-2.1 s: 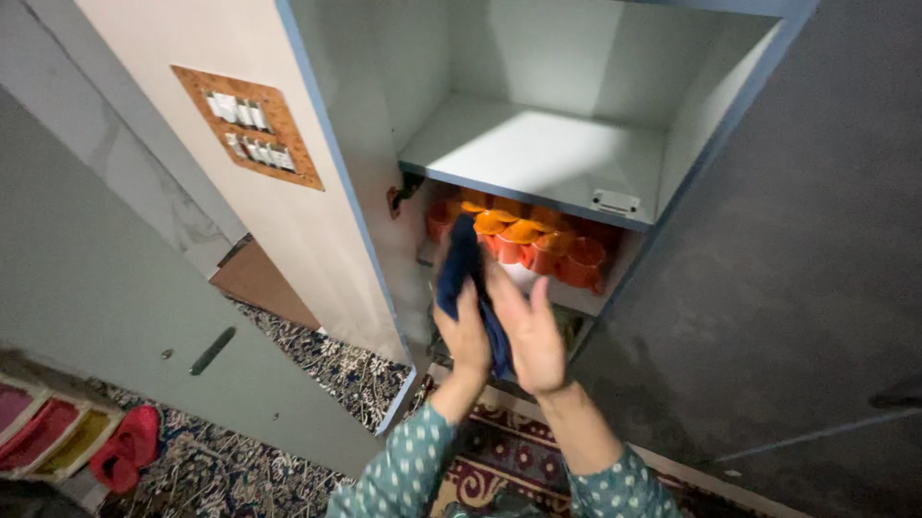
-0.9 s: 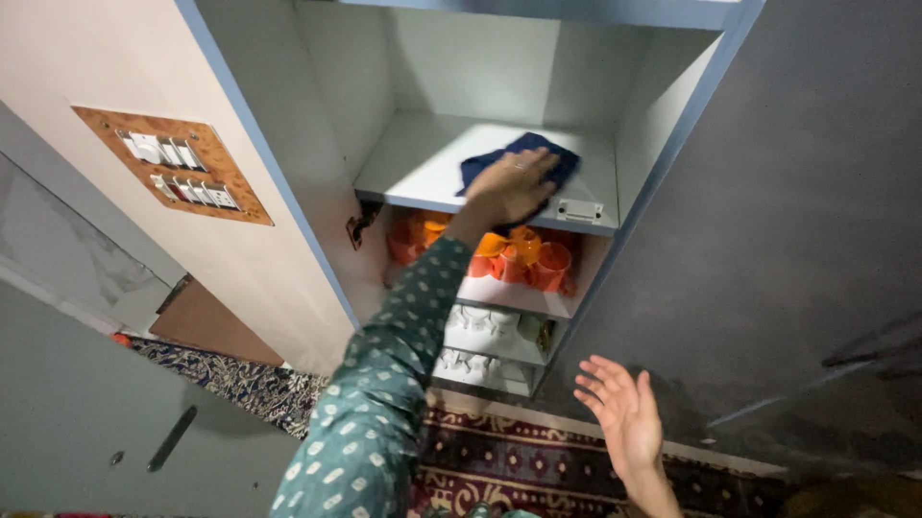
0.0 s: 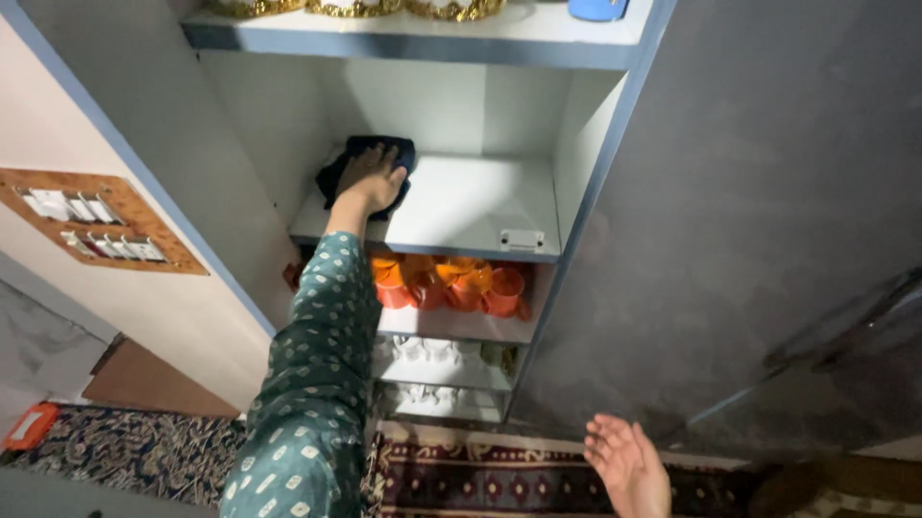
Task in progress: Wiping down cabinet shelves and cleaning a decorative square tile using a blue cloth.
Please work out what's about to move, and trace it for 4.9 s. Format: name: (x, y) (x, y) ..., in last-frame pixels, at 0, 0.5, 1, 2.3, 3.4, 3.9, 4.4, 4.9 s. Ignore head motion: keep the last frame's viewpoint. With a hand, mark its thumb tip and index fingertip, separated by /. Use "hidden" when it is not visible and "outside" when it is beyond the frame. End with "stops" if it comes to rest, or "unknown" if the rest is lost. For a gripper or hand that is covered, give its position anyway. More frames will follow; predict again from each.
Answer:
dark blue cloth: (367, 167) (497, 171) (523, 207) (501, 190) (494, 197) (492, 169) (404, 174) (326, 175)
left hand: (404, 169)/(394, 146) (511, 187)/(517, 178) (534, 209)/(552, 211) (552, 190)/(548, 178) (552, 202)/(556, 186) (550, 149)/(543, 142) (463, 183)/(463, 163) (372, 172)/(356, 149)
right hand: (639, 426)/(600, 417) (636, 424)/(601, 417) (612, 415)/(580, 414) (594, 412)/(564, 412) (608, 434)/(581, 434) (659, 476)/(628, 466) (600, 446)/(575, 440) (607, 452)/(585, 450)

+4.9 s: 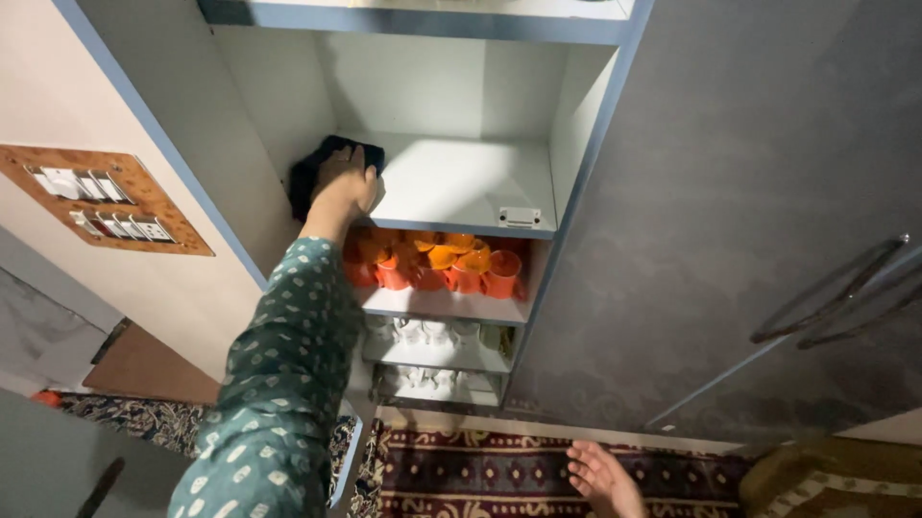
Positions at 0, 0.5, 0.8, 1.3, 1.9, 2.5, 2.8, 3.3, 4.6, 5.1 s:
dark blue cloth: (329, 170) (384, 164) (480, 156) (355, 150) (358, 191) (472, 197) (585, 154) (567, 136) (541, 209) (468, 260)
left hand: (373, 167)/(358, 145) (430, 168)/(426, 149) (526, 162)/(528, 156) (407, 143)/(395, 131) (409, 198)/(403, 174) (451, 165)/(458, 160) (566, 98)/(558, 90) (522, 81)/(499, 80) (544, 181)/(538, 183) (452, 266)/(461, 250)
right hand: (599, 445)/(578, 444) (611, 478)/(586, 471) (612, 468)/(589, 464) (614, 454)/(597, 453) (594, 435)/(576, 434) (575, 389)/(553, 390) (565, 412)/(542, 414) (616, 468)/(602, 465) (572, 421)/(558, 420) (467, 284)/(475, 233)

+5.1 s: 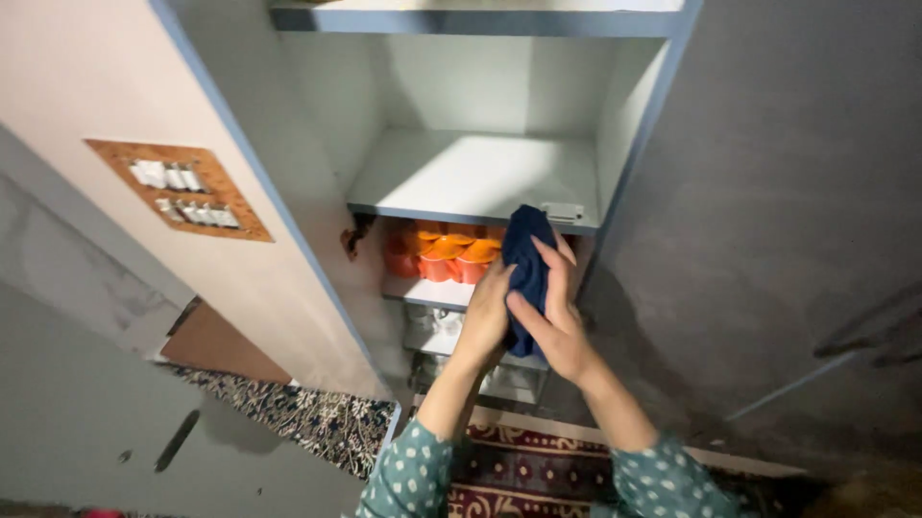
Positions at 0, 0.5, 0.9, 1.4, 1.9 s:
dark blue cloth: (526, 266) (492, 168) (423, 152) (422, 211) (397, 189)
left hand: (509, 270)/(517, 253) (395, 390)/(416, 367) (382, 402)/(399, 381) (393, 382)/(400, 365) (399, 401)/(406, 387)
right hand: (526, 292)/(535, 240) (448, 177)/(469, 150) (404, 167)/(413, 157) (408, 226)/(392, 199) (364, 196)/(371, 169)

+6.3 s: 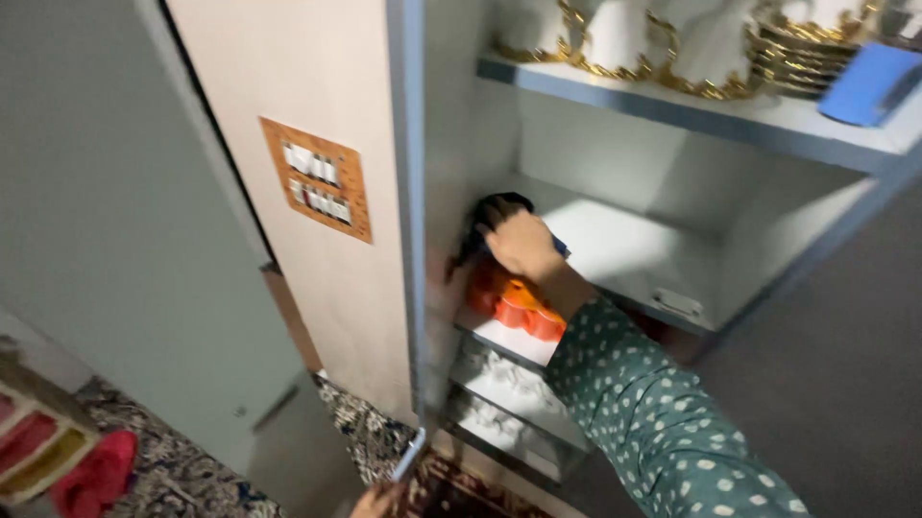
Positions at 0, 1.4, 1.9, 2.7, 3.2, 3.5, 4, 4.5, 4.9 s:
dark blue cloth: (504, 226) (507, 237) (581, 284) outside outside outside (106, 439) (201, 346) (227, 350)
right hand: (497, 236)/(506, 229) (481, 262)/(503, 249) (549, 308)/(545, 267) outside/(383, 507) outside outside (111, 384)/(111, 409) (200, 308)/(213, 321) (241, 324)/(244, 325)

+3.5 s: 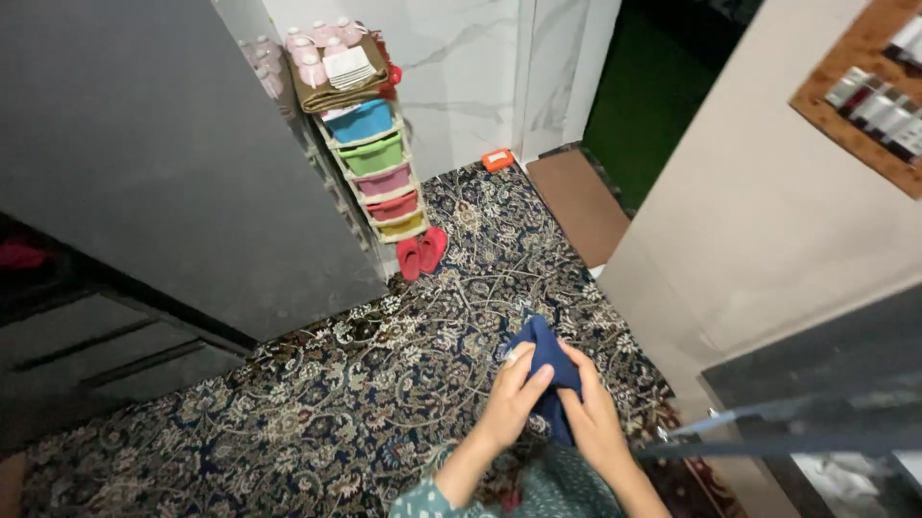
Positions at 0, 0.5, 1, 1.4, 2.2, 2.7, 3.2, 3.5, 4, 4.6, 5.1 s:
dark blue cloth: (547, 371) (532, 256) (574, 205) (567, 214) (546, 197) (547, 142) (556, 119) (589, 137) (557, 201) (578, 368) outside
white square patterned tile-like saucer: (347, 66) (347, 66) (347, 66) (369, 89) (349, 91) (428, 55) (568, 103) (575, 103) (541, 174) (571, 276) outside
left hand: (547, 368)/(550, 360) (423, 260)/(428, 255) (375, 108)/(377, 111) (356, 101)/(342, 105) (330, 101)/(324, 105) (395, 57)/(416, 60) (525, 111)/(551, 120) (545, 116)/(574, 139) (539, 176)/(548, 204) (570, 249)/(584, 278) (674, 479)/outside
right hand: (558, 387)/(567, 343) (552, 214)/(536, 232) (590, 169)/(588, 186) (591, 196)/(589, 198) (566, 173)/(561, 179) (566, 119)/(565, 122) (543, 130)/(552, 92) (567, 134)/(600, 110) (549, 196)/(587, 195) (594, 356)/(624, 371) outside

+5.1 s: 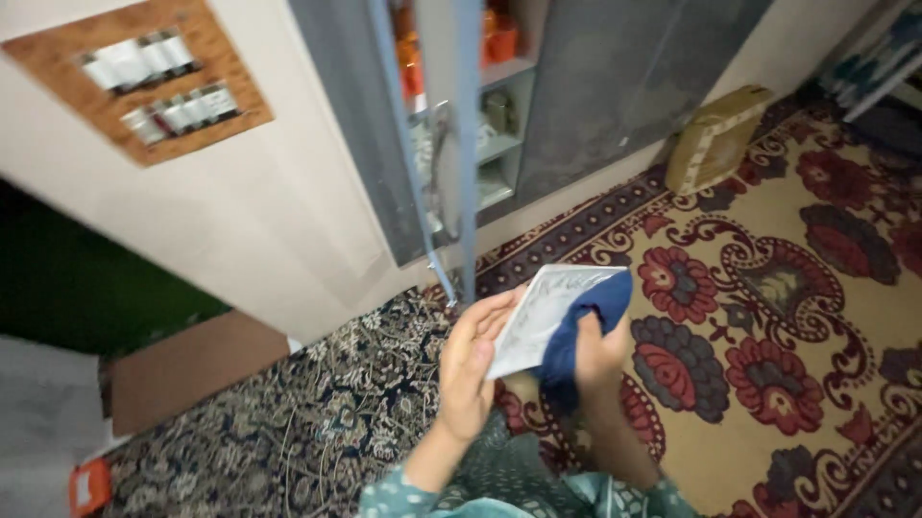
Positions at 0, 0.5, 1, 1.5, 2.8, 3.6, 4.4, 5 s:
dark blue cloth: (582, 331) (637, 184) (614, 97) (657, 83) (680, 111) (673, 132) (680, 77) (655, 122)
white square patterned tile-like saucer: (550, 314) (598, 174) (580, 95) (593, 85) (611, 177) (649, 119) (642, 126) (632, 119)
left hand: (490, 337)/(511, 294) (562, 187)/(602, 184) (544, 104)/(577, 102) (564, 102)/(584, 85) (596, 169)/(596, 164) (653, 134)/(636, 117) (612, 138)/(611, 130) (590, 145)/(603, 138)
right hand: (584, 310)/(600, 282) (602, 218)/(616, 179) (602, 135)/(603, 81) (637, 124)/(628, 68) (652, 125)/(650, 61) (680, 105)/(657, 103) (675, 99)/(681, 61) (643, 137)/(649, 103)

